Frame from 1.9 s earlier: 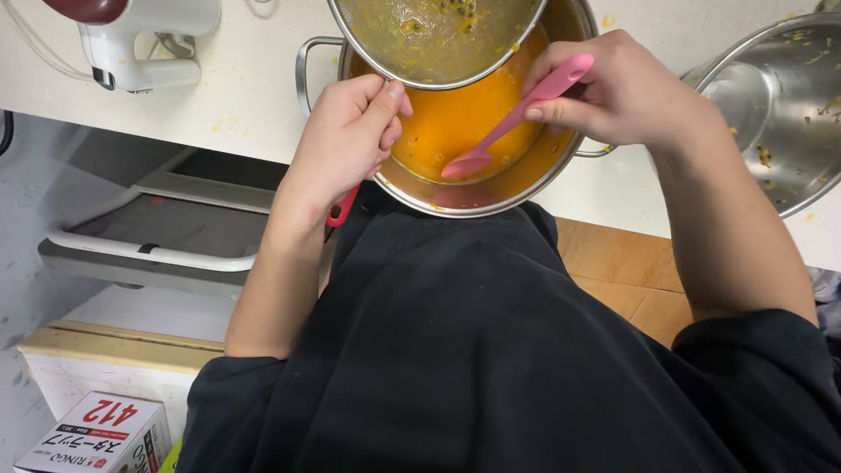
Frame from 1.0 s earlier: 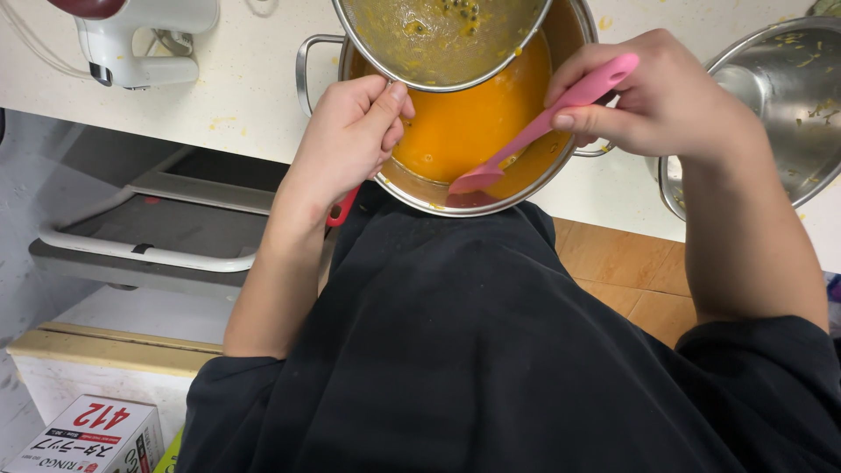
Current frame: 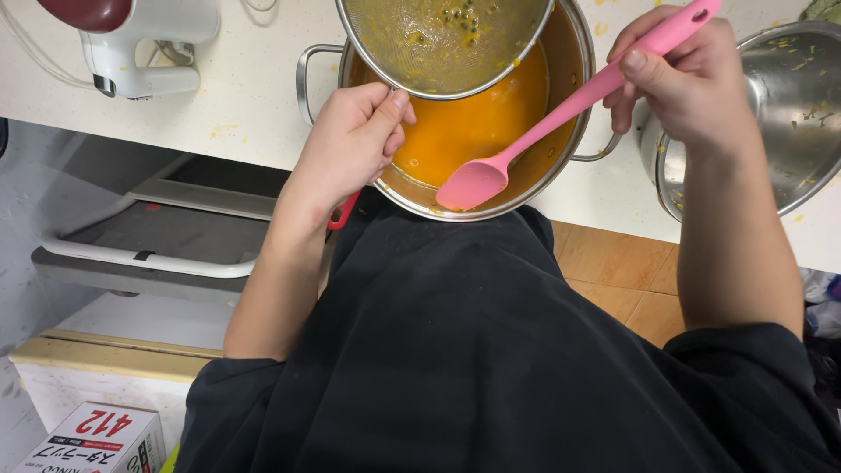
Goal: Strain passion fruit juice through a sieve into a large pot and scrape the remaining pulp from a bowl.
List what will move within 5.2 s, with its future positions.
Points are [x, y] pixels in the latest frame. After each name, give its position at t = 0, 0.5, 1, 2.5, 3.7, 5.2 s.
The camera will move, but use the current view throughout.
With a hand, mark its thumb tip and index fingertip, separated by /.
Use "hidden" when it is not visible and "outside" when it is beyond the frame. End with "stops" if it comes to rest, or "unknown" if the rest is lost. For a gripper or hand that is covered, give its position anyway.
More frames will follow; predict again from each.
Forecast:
pink silicone spatula: [560, 116] [575, 118] [604, 130] [652, 132] [576, 109] [550, 130]
metal sieve with red handle: [436, 39] [434, 39] [434, 41] [412, 41] [408, 57] [414, 81]
left hand: [403, 93]/[410, 125] [403, 94]/[408, 125] [401, 98]/[406, 129] [386, 111]/[396, 138] stops
right hand: [628, 53]/[622, 67] [671, 49]/[654, 75] [702, 83]/[683, 101] [752, 117]/[741, 113] [630, 93]/[634, 85] [581, 123]/[579, 103]

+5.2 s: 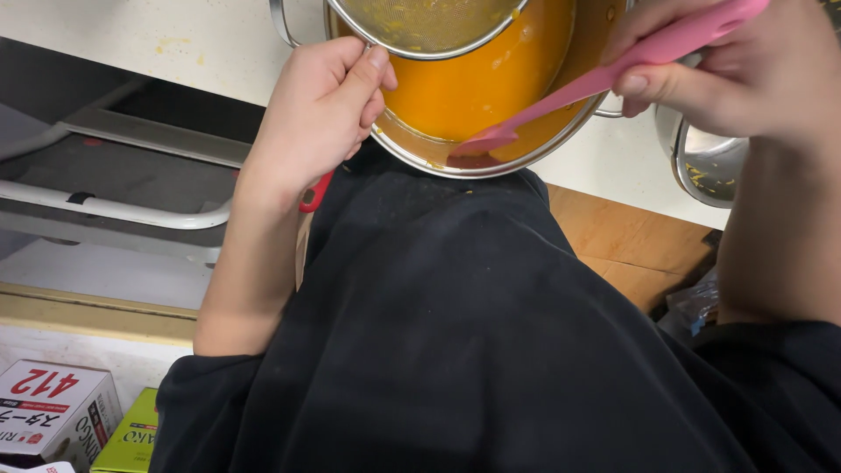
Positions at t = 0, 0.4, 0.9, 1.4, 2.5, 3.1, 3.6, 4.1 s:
pink silicone spatula: [578, 91] [583, 92] [594, 94] [592, 96] [579, 55] [615, 46] [685, 81] [781, 48]
metal sieve with red handle: [420, 13] [420, 20] [421, 24] [423, 26] [395, 4] outside outside outside
left hand: [380, 51]/[387, 91] [384, 55]/[391, 91] [387, 57]/[391, 95] [387, 62]/[392, 99] [365, 63]/[375, 99] [369, 63]/[379, 100] [399, 86]/[399, 122] [367, 66]/[380, 101]
right hand: [618, 84]/[616, 60] [659, 63]/[643, 55] [684, 76]/[662, 74] [683, 76]/[668, 77] outside/[655, 5] outside [830, 176]/[824, 144] outside

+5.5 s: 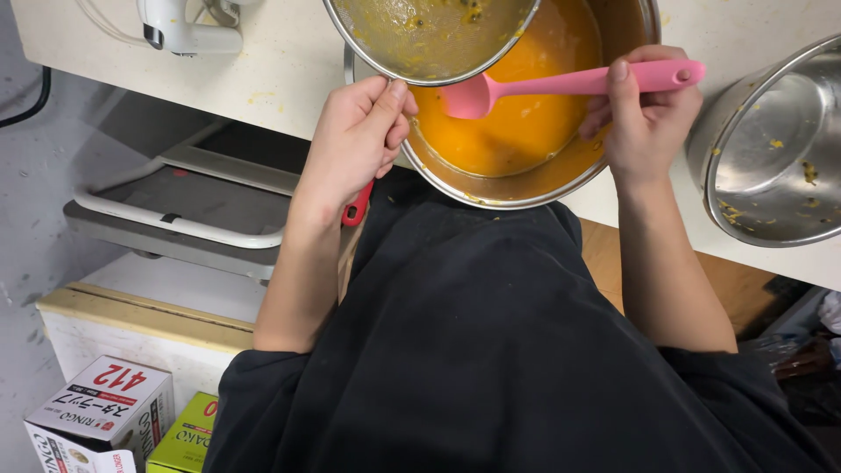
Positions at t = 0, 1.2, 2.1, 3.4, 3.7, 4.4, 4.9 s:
pink silicone spatula: [552, 85] [520, 76] [523, 74] [543, 73] [531, 53] [524, 66] [526, 85]
right hand: [622, 64]/[622, 70] [592, 50]/[590, 58] [594, 48]/[593, 49] [615, 44]/[620, 64] [590, 33]/[603, 49] [588, 48]/[597, 64] [611, 78]/[620, 96]

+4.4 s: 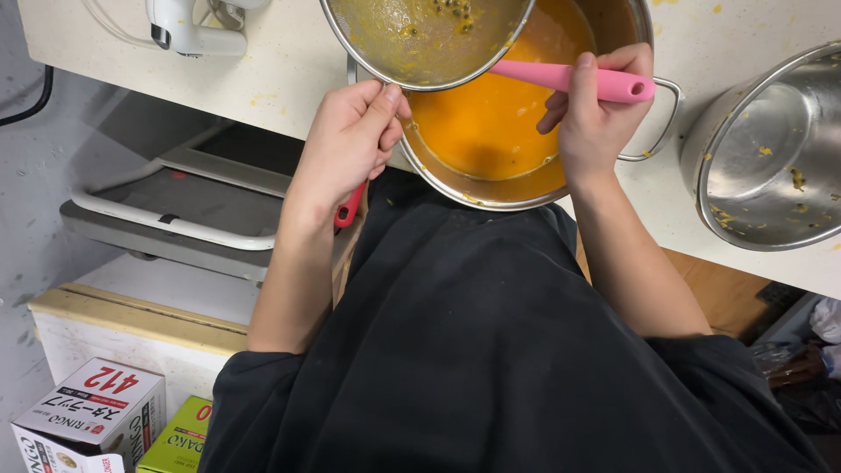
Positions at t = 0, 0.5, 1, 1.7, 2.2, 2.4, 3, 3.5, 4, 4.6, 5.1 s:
pink silicone spatula: [523, 72] [525, 90] [526, 118] [574, 120] [628, 114] [730, 114] [541, 83] [527, 75] [522, 82] [520, 100] [532, 115]
metal sieve with red handle: [422, 28] [418, 27] [417, 27] [408, 13] [473, 30] [456, 28] outside stops
left hand: [395, 86]/[405, 118] [394, 85]/[402, 117] [390, 84]/[401, 116] [384, 81]/[397, 114] [429, 104]/[430, 137] [416, 103]/[422, 133] [368, 80]/[381, 111] stops
right hand: [585, 55]/[594, 70] [608, 84]/[616, 102] [607, 122]/[619, 127] [684, 108]/[681, 121] [750, 219]/[771, 210] outside/[828, 201] [602, 81]/[593, 84] [590, 71]/[580, 74] [584, 80]/[573, 82] [591, 112]/[580, 111] [629, 128]/[614, 125]

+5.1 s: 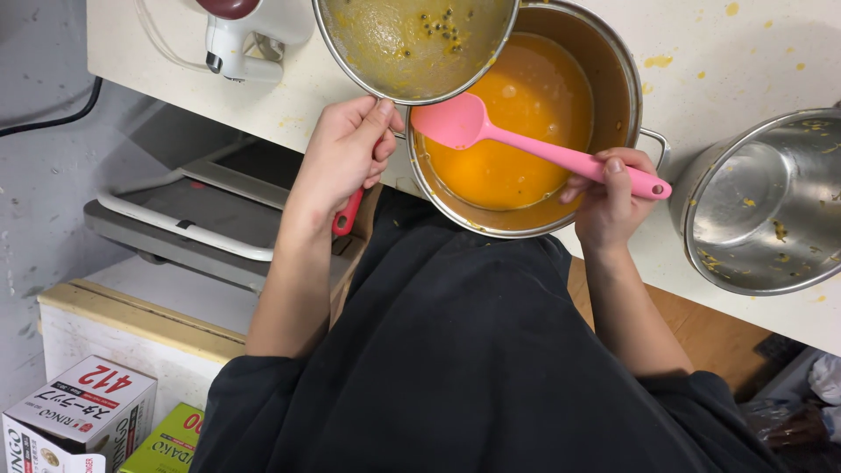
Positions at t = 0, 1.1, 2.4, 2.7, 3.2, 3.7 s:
pink silicone spatula: [531, 146] [520, 138] [536, 135] [539, 136] [647, 161] [737, 191]
metal sieve with red handle: [410, 41] [410, 39] [405, 39] [402, 39] [460, 51] [422, 68]
left hand: [389, 101]/[399, 132] [388, 102]/[396, 132] [385, 102]/[393, 132] [382, 101]/[390, 131] [423, 118]/[425, 149] [401, 124]/[407, 151]
right hand: [615, 161]/[603, 159] [577, 142]/[570, 142] [619, 138]/[607, 139] [628, 139]/[615, 142] [772, 233]/[762, 220] outside

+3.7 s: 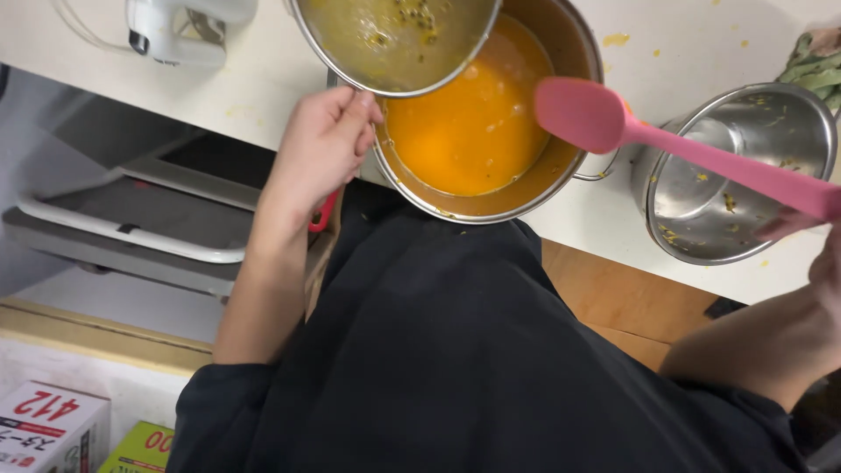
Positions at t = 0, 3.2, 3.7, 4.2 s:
pink silicone spatula: [703, 156] hidden [646, 128] [676, 160]
metal sieve with red handle: [390, 32] [323, 206] [438, 78] [376, 69]
left hand: [371, 94]/[379, 125] [366, 96]/[376, 122] [403, 131]/[403, 159] [354, 103]/[364, 132]

